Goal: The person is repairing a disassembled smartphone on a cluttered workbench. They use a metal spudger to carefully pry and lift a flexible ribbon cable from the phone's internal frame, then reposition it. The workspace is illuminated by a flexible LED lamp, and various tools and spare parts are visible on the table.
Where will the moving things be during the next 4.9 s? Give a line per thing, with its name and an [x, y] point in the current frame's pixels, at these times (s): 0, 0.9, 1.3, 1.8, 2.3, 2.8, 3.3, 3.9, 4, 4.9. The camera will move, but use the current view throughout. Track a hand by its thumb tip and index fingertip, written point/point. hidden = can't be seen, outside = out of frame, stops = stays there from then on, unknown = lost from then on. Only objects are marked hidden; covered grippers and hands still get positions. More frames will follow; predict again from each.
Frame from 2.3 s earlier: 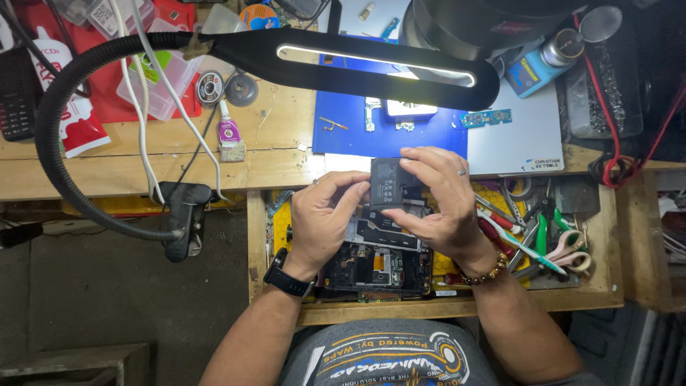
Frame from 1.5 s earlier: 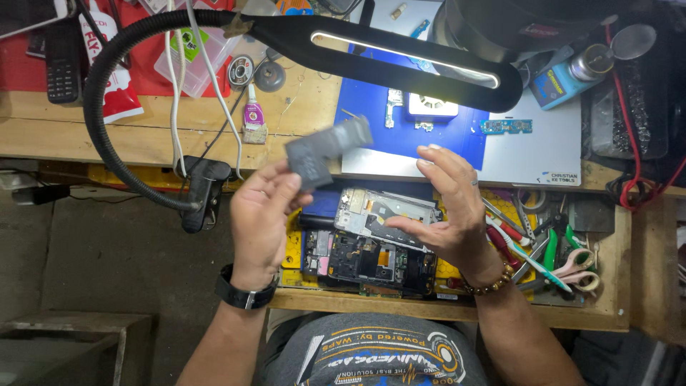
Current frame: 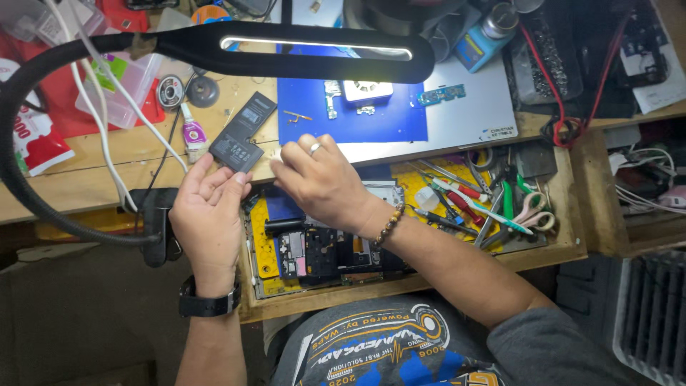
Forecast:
red and white precision screwdriver: [467, 191] [467, 191] [467, 191] [467, 191] [467, 191] [467, 191] [458, 196] [501, 189] [509, 187] [406, 217]
white and teal toothbrush: [485, 210] [485, 210] [485, 210] [485, 210] [472, 206] [465, 204] [456, 218] [472, 215] stops
left hand: [239, 176]/[210, 153] [258, 177]/[248, 182] [366, 242]/[367, 219] [363, 236]/[362, 232] [303, 208]/[313, 200] [318, 217]/[319, 212] [319, 216]/[321, 211] [334, 219]/[334, 209] [340, 218]/[340, 209] [348, 224]/[347, 214]
right hand: [280, 185]/[277, 165] [465, 152]/[468, 149] [371, 237]/[364, 234] [375, 236]/[374, 237] [472, 210]/[477, 199] [469, 202]/[472, 196] [454, 208]/[459, 193] [492, 192]/[497, 183] [495, 193]/[502, 181] [411, 222]/[398, 217]

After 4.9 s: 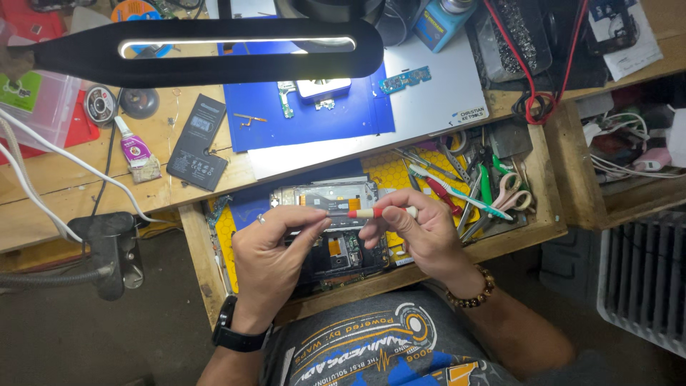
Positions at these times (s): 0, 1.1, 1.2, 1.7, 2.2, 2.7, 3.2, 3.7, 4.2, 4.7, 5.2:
silver phone internal frame: [325, 199] [325, 199] [325, 199] [325, 199] [327, 210] [327, 205] [330, 209] [320, 200] [306, 173] [309, 179] [322, 180]
red and white precision screwdriver: [377, 213] [308, 199] [301, 198] [347, 192] [401, 195] [378, 210] [340, 230] [339, 223] [336, 177] [340, 181] [348, 178]
left hand: [321, 224]/[318, 214] [259, 202]/[267, 191] [250, 201]/[258, 189] [235, 224]/[239, 220] [262, 232]/[252, 219] [266, 225]/[255, 206] [268, 229]/[255, 205] [256, 212]/[257, 206] [262, 207]/[237, 185] [272, 206]/[247, 190] [284, 197]/[272, 184]
right hand: [389, 212]/[375, 209] [334, 188]/[328, 176] [328, 192]/[322, 177] [367, 181]/[363, 173] [420, 199]/[422, 183] [372, 226]/[378, 195] [342, 238]/[341, 219] [339, 214]/[336, 206] [331, 173]/[331, 166] [332, 180]/[329, 171] [339, 184]/[337, 162]

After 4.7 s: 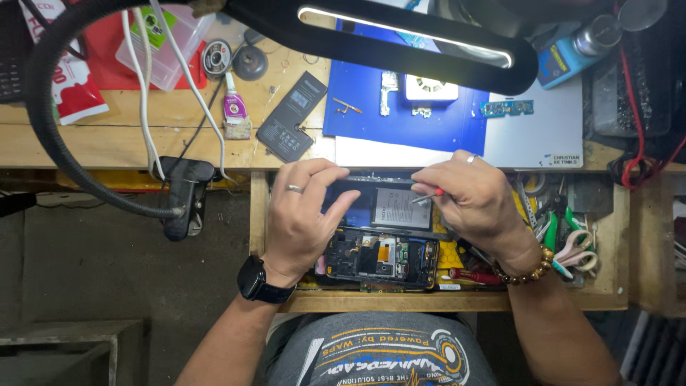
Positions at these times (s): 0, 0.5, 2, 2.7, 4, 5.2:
silver phone internal frame: [377, 180] [391, 182] [402, 173] [400, 173] [402, 171] [388, 180]
red and white precision screwdriver: [436, 193] [447, 192] [511, 268] stops
silver metal spudger knife: hidden hidden hidden hidden [654, 105] [439, 209]
white and teal toothbrush: [555, 263] [555, 263] [505, 218] [509, 204] [528, 247] [528, 247]
left hand: [355, 196]/[341, 174] [368, 191]/[361, 175] [349, 179]/[358, 164] [350, 180]/[357, 164] [354, 183]/[357, 160] [358, 191]/[352, 175]
right hand: [418, 189]/[419, 180] [424, 195]/[432, 174] [509, 209]/[514, 204] [505, 211]/[513, 206] [638, 80]/[651, 76] [420, 205]/[422, 195]

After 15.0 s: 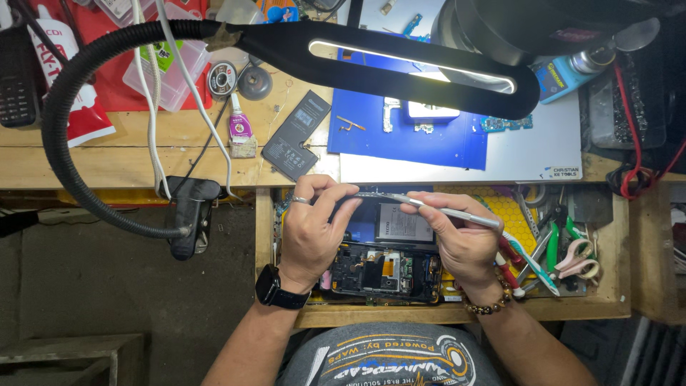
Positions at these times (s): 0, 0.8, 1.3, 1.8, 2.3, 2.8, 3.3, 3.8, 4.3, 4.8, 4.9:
silver metal spudger knife: [446, 211] [443, 211] [435, 219] [435, 212] [436, 210] [436, 211] [436, 216] [431, 215] stops
right hand: [428, 212]/[426, 201] [426, 213]/[426, 202] [421, 221]/[419, 209] [431, 213]/[422, 200] [433, 210]/[424, 198] [431, 211]/[423, 198] [426, 218]/[420, 205] [421, 217]/[414, 205] stops

